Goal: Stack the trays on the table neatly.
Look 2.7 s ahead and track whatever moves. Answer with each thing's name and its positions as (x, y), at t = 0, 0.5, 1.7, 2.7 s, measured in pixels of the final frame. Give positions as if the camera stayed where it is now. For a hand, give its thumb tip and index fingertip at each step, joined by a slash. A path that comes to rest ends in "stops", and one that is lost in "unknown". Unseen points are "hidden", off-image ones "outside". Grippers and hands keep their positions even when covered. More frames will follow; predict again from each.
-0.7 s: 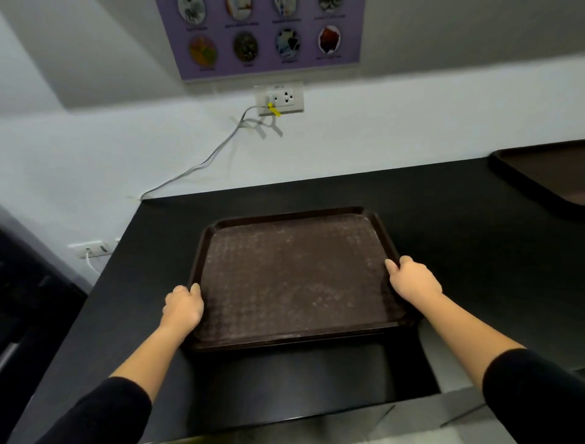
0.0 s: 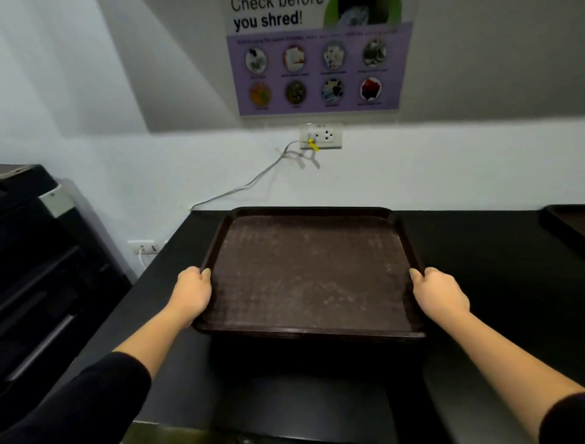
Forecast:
stack of brown plastic trays: (311, 272) (253, 244) (230, 238) (233, 238)
left hand: (205, 267)/(205, 283) (156, 247)/(159, 261) (161, 237)/(162, 247) (170, 233)/(165, 235)
right hand: (414, 267)/(421, 285) (342, 234)/(349, 251) (298, 234)/(300, 249) (293, 230)/(311, 230)

